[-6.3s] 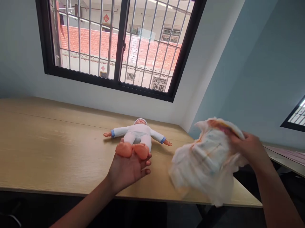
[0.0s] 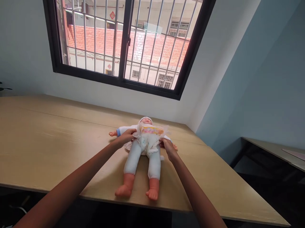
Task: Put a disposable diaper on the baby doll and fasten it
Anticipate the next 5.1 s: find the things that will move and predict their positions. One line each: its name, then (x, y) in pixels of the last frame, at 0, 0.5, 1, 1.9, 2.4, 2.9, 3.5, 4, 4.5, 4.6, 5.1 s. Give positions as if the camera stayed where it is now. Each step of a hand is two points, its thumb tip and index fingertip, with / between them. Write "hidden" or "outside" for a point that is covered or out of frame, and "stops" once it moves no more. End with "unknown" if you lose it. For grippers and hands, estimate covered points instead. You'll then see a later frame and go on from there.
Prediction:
white disposable diaper: (148, 139) (148, 140) (147, 142) (147, 141) (145, 141) (142, 143) stops
right hand: (162, 138)/(161, 145) (165, 134)/(160, 139) (160, 139)/(159, 140) (169, 140)/(170, 144) (162, 152)/(164, 153) (162, 143)/(163, 146) (166, 141)/(166, 137) (168, 141)/(169, 135) (165, 138)/(164, 136) stops

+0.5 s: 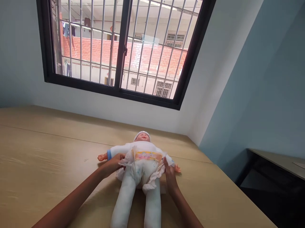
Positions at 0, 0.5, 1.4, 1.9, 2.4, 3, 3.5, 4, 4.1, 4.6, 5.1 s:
white disposable diaper: (144, 167) (143, 167) (143, 168) (141, 166) (137, 167) stops
right hand: (165, 158)/(159, 162) (159, 162)/(158, 163) (171, 164)/(171, 167) (161, 180)/(164, 181) (161, 167)/(163, 169) (167, 166)/(167, 159) (169, 166)/(170, 157) (165, 163)/(164, 158) (164, 164)/(164, 158) (166, 164)/(166, 158) (170, 163)/(171, 158)

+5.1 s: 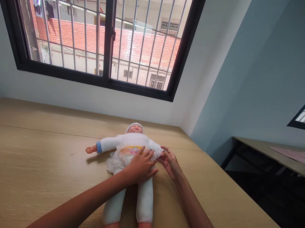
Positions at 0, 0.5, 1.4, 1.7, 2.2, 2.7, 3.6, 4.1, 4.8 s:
left hand: (158, 170)/(155, 164) (159, 170)/(155, 164) (158, 171)/(156, 167) (158, 171)/(157, 168) (160, 179)/(156, 174) (157, 171)/(157, 171) (158, 173)/(157, 177) (158, 176)/(158, 179) (158, 177)/(159, 183)
right hand: (161, 153)/(162, 148) (161, 153)/(163, 149) (160, 151)/(162, 146) (156, 151)/(157, 147) (159, 150)/(161, 148) (157, 150)/(157, 147) (157, 151)/(156, 149) (155, 152)/(155, 150) (153, 152)/(156, 150)

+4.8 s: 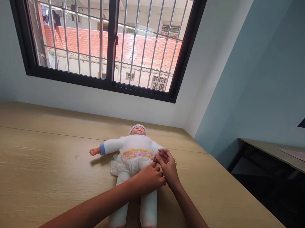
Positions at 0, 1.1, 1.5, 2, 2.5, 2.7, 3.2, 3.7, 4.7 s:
white disposable diaper: (136, 161) (134, 162) (136, 164) (129, 160) (135, 161) (138, 160) (138, 160) (135, 161) (133, 162)
left hand: (162, 180)/(163, 185) (168, 179)/(162, 160) (137, 139)/(140, 141) (115, 163)/(114, 164) (111, 165)/(109, 162) (112, 160)/(112, 158) (112, 153)/(114, 153) (111, 154)/(115, 150) (126, 153)/(126, 149)
right hand: (157, 154)/(159, 152) (161, 152)/(162, 154) (165, 150)/(163, 154) (128, 163)/(127, 166) (115, 162)/(116, 160) (121, 153)/(123, 152) (121, 148)/(121, 147) (126, 145)/(127, 146) unknown

